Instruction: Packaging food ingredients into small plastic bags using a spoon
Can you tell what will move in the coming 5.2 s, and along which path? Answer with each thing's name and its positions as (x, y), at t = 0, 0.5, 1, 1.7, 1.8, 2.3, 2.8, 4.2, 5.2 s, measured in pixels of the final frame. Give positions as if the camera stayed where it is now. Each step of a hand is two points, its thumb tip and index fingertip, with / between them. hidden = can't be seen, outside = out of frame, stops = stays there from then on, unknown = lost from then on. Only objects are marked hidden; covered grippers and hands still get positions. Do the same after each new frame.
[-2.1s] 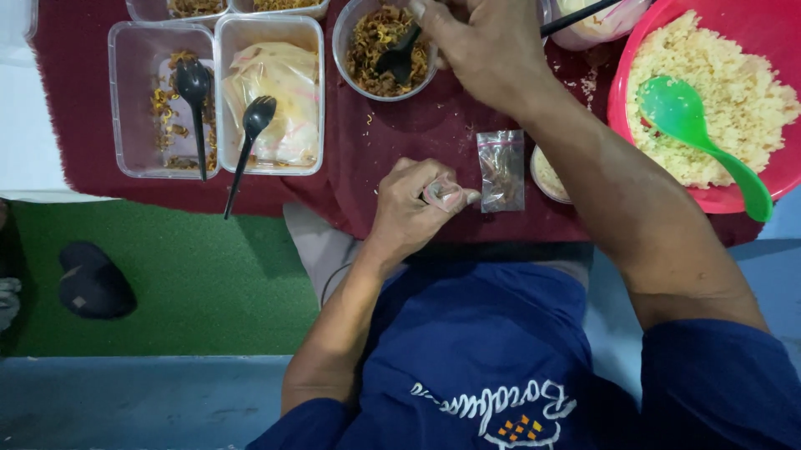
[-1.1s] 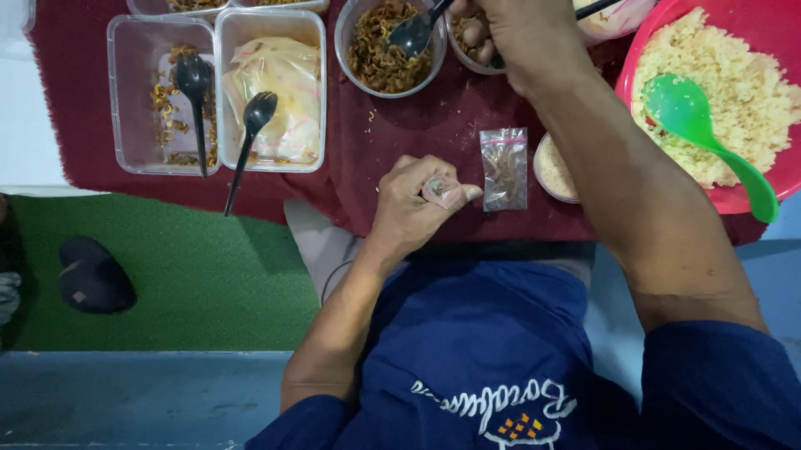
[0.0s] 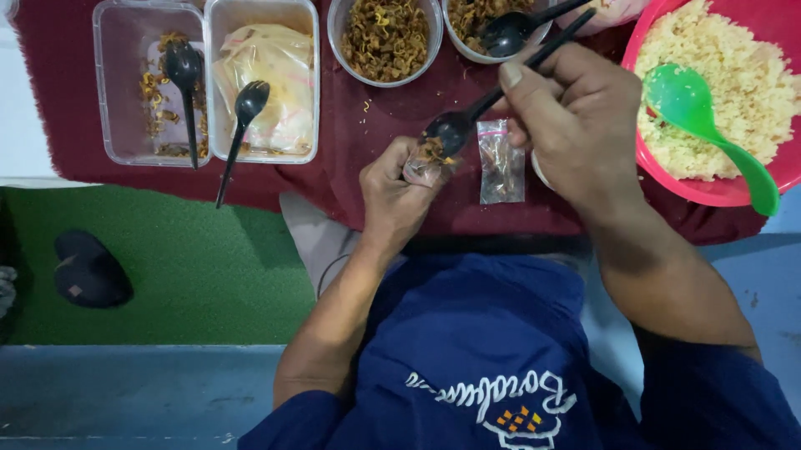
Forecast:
black plastic spork: (496, 94) (473, 125) (452, 175) (467, 175) (474, 170) (478, 176) (460, 180) (533, 163) (502, 178)
left hand: (449, 164)/(427, 170) (460, 166)/(433, 155) (435, 170)/(429, 158) (448, 170)/(430, 153) (457, 172)/(433, 154) stops
right hand: (506, 66)/(506, 88) (471, 115)/(480, 112) (440, 182)/(454, 164) (457, 180)/(470, 164) (463, 176)/(481, 159) (470, 182)/(482, 165) (449, 184)/(452, 165) (545, 152)/(531, 158) (494, 182)/(507, 163)

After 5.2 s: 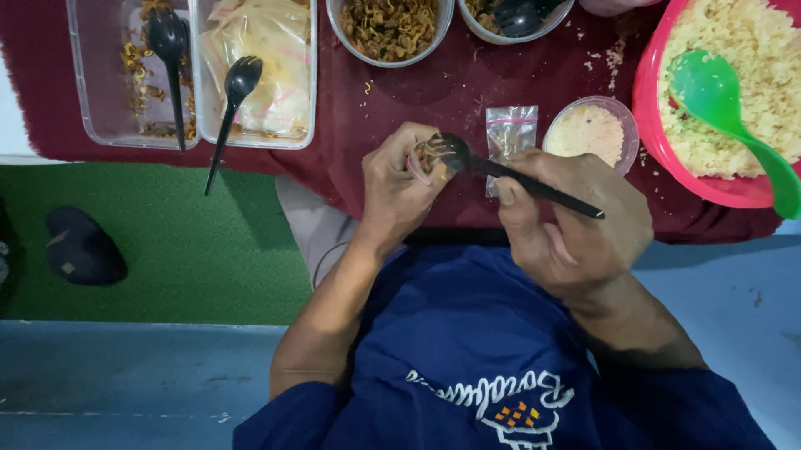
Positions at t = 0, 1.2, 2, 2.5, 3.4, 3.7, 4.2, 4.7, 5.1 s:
black plastic spork: (514, 179) (533, 167) outside outside outside outside outside outside outside
left hand: (443, 158)/(441, 150) (450, 162)/(443, 152) (465, 152)/(440, 156) (464, 152)/(439, 156) (460, 151)/(437, 155) stops
right hand: (506, 183)/(521, 161) (549, 166)/(539, 152) outside/(482, 13) outside outside outside outside outside outside

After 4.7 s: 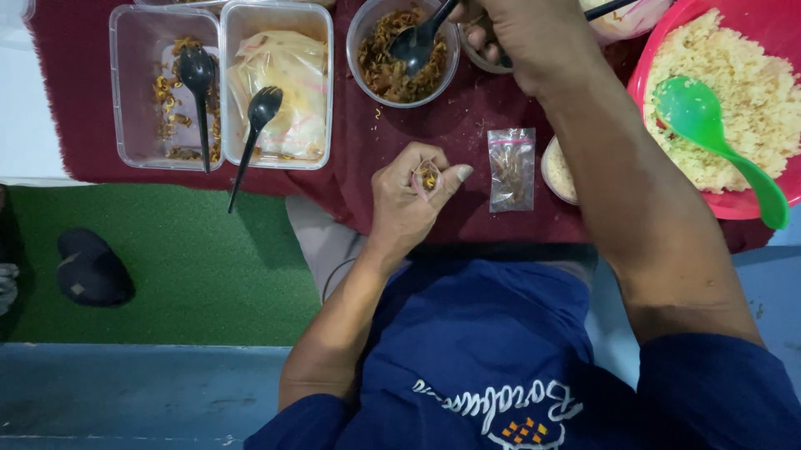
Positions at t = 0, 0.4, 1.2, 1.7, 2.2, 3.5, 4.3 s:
black plastic spork: (436, 21) (471, 33) (503, 105) (481, 144) (470, 187) (485, 195) (485, 211)
left hand: (467, 170)/(443, 176) (463, 167)/(442, 173) (455, 161)/(435, 162) (460, 160)/(431, 157) (452, 167)/(430, 146) (466, 177)/(450, 175) (463, 168)/(432, 171)
right hand: outside outside/(507, 11) (509, 82)/(503, 106) (470, 145)/(478, 142) (457, 189)/(457, 171) (478, 197)/(480, 184) (480, 219)/(483, 205)

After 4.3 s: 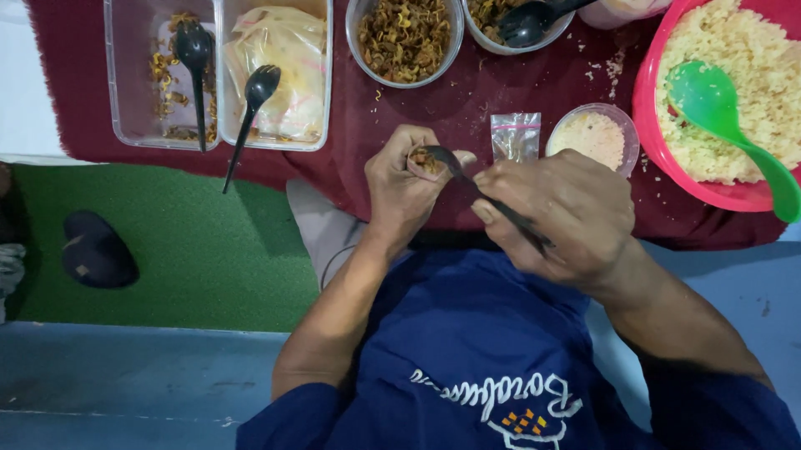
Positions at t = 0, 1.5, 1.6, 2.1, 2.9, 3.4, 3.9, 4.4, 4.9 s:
black plastic spork: (486, 195) (424, 13) (426, 12) (424, 13) outside (523, 43) (524, 107) (495, 129) (495, 134)
small clear zip bag: (425, 164) (426, 166) (427, 165) (426, 164) (428, 163) (424, 161) (432, 160) (433, 160) (451, 156)
left hand: (465, 153)/(434, 155) (466, 153)/(438, 158) (466, 154)/(439, 158) (465, 153)/(440, 157) (466, 152)/(440, 159) (460, 150)/(437, 154) (464, 155)/(439, 146) (468, 158)/(442, 146) (479, 176)/(458, 135)
right hand: (480, 203)/(484, 188) outside/(448, 34) outside/(452, 34) outside/(441, 18) outside (555, 7)/(545, 24) (533, 87)/(526, 97) (498, 125)/(495, 121) (488, 135)/(491, 126)

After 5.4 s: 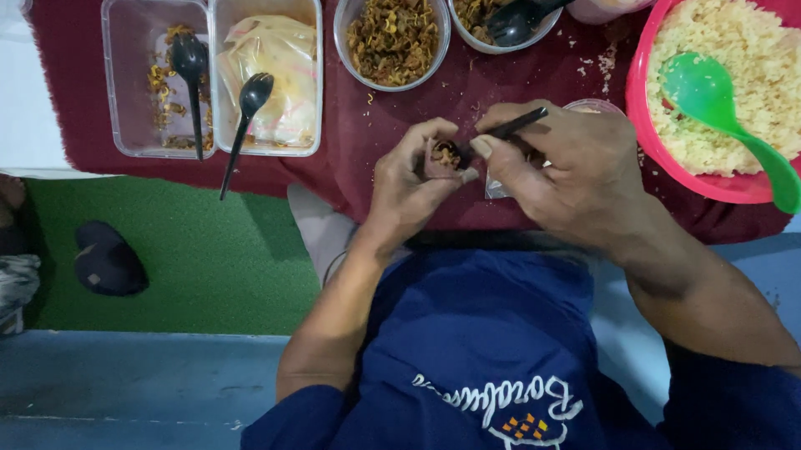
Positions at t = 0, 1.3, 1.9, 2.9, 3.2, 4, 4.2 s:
black plastic spork: (491, 135) (478, 150) (485, 150) (467, 155) (473, 164) (426, 11) (436, 17)
small clear zip bag: (444, 159) (449, 166) (450, 168) (446, 178) (444, 180) (445, 174) (444, 173)
left hand: (471, 174)/(453, 131) (467, 181)/(454, 132) (464, 178)/(457, 126) (453, 164)/(456, 146) (451, 157)/(457, 151) (445, 155)/(449, 152) (446, 152)/(448, 151)
right hand: (483, 137)/(480, 129) (470, 149)/(474, 139) (480, 151)/(482, 143) (461, 155)/(461, 141) (461, 164)/(472, 155) outside/(447, 10) outside/(495, 9)

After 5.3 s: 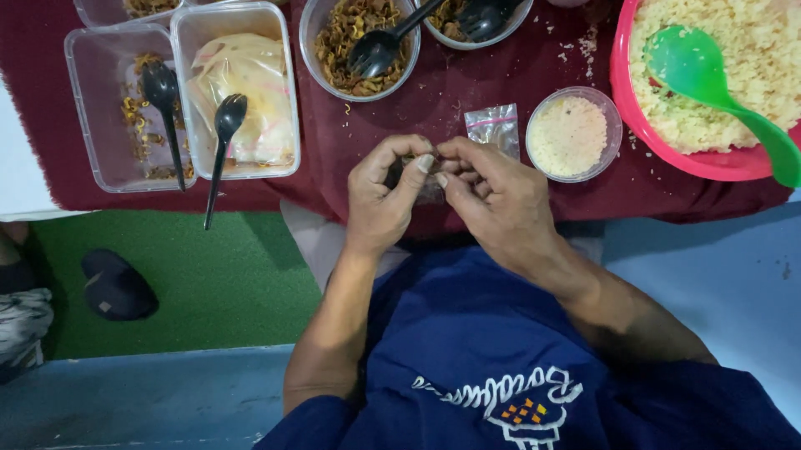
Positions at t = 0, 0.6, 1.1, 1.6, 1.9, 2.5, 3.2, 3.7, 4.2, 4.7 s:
small clear zip bag: (431, 177) (433, 164) (441, 161) (450, 151) (455, 150) (460, 158) (468, 170) (475, 169) (464, 175) (460, 178)
left hand: (425, 156)/(428, 151) (400, 153)/(422, 140) (413, 151)/(425, 142) (428, 159)/(430, 148) (421, 154)/(420, 130) (431, 160)/(433, 134) (467, 194)/(446, 128) (464, 192)/(451, 142) (441, 166)/(441, 158) (440, 163)/(444, 164)
right hand: (439, 175)/(438, 149) (462, 164)/(463, 148) (467, 160)/(467, 150) (466, 161)/(467, 154) (474, 162)/(474, 154) (485, 162)/(487, 153) (507, 173)/(510, 149) (504, 165)/(512, 150) (492, 162)/(495, 152) (472, 174)/(475, 157)

